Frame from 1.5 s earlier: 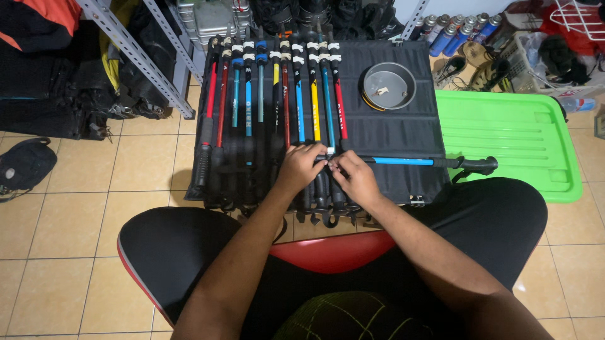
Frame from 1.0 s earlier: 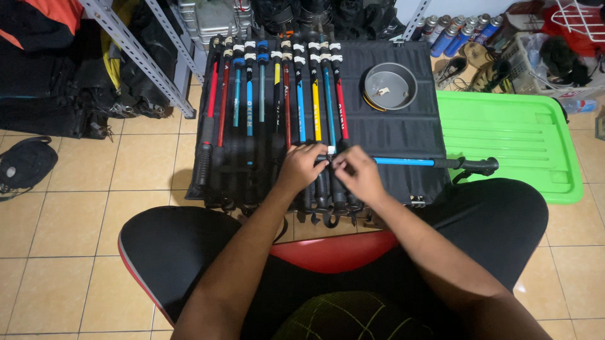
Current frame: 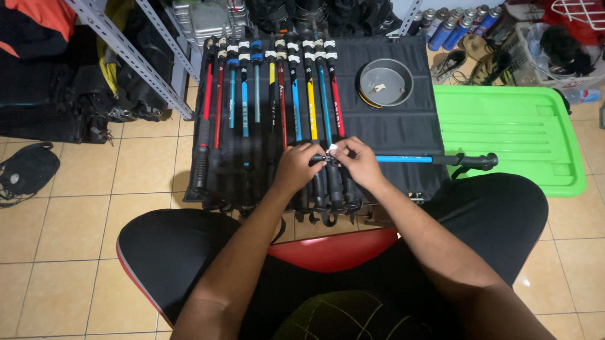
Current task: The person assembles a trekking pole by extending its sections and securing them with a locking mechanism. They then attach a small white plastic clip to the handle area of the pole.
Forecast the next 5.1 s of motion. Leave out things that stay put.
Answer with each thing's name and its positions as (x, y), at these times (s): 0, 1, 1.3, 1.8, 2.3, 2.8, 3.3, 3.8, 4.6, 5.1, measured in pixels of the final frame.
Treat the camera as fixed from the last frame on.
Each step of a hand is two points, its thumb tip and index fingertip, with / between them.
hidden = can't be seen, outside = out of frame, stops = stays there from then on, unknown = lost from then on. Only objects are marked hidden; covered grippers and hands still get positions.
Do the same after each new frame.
small white plastic clip: (332, 149) (339, 158) (337, 163) (344, 169) (337, 165) (334, 177) (328, 172) stops
right hand: (334, 152)/(334, 145) (340, 163)/(337, 150) (340, 162)/(340, 159) (338, 166)/(336, 159) (337, 169)/(336, 157) (332, 169)/(333, 164) (329, 168)/(337, 163) (331, 162)/(338, 163) (320, 143)/(319, 136) (322, 137)/(324, 134)

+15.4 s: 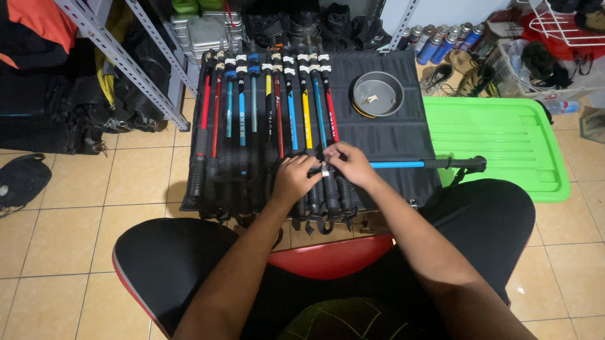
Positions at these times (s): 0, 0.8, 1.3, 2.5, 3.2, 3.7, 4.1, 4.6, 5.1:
right hand: (328, 160)/(325, 152) (331, 173)/(328, 165) (330, 171)/(327, 164) (326, 175)/(327, 170) (326, 171)/(329, 167) (329, 172)/(329, 163) (329, 174)/(331, 166) stops

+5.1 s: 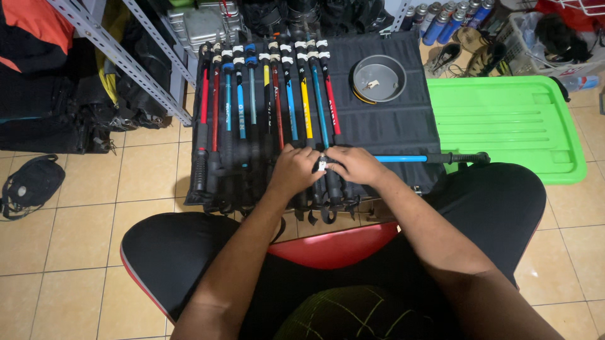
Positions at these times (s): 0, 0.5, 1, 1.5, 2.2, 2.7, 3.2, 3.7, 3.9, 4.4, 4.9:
left hand: (324, 172)/(316, 160) (319, 174)/(316, 159) (325, 175)/(316, 156) (324, 181)/(319, 153) (325, 182)/(317, 157) (324, 183)/(317, 156) (325, 180)/(319, 153) (322, 175)/(321, 149) (321, 171)/(320, 149) (322, 167)/(319, 150) (318, 165)/(315, 153)
right hand: (328, 167)/(328, 159) (328, 167)/(332, 162) (323, 158)/(322, 154) (322, 154)/(321, 155) (320, 152)/(322, 156) (321, 150)/(322, 155) (323, 161)/(326, 156) (331, 163)/(333, 155) stops

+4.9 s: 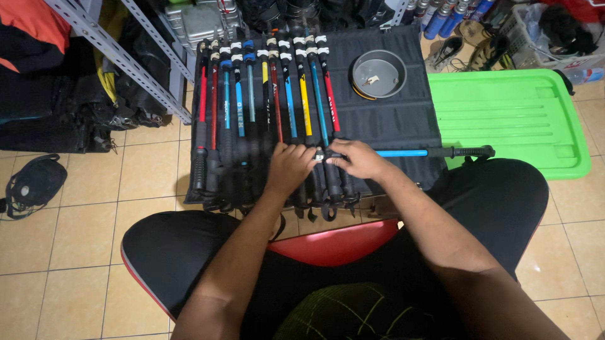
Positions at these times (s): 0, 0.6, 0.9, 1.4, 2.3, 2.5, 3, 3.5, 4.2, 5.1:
blue trekking pole with black grip: (384, 153) (384, 154) (386, 154) (390, 157) (384, 153) (383, 148) (380, 147) (370, 150) (377, 149) (378, 150)
small white plastic clip: (372, 79) (372, 79) (372, 79) (372, 79) (372, 79) (372, 79) (372, 79) (372, 79) (362, 83) (334, 158)
right hand: (328, 162)/(331, 156) (326, 162)/(333, 157) (328, 161)/(334, 156) (326, 165)/(335, 160) (326, 163)/(333, 158) (325, 161)/(332, 156) (326, 157)/(327, 150) (333, 133)/(336, 129) (366, 90)/(370, 85) (332, 163)/(336, 157)

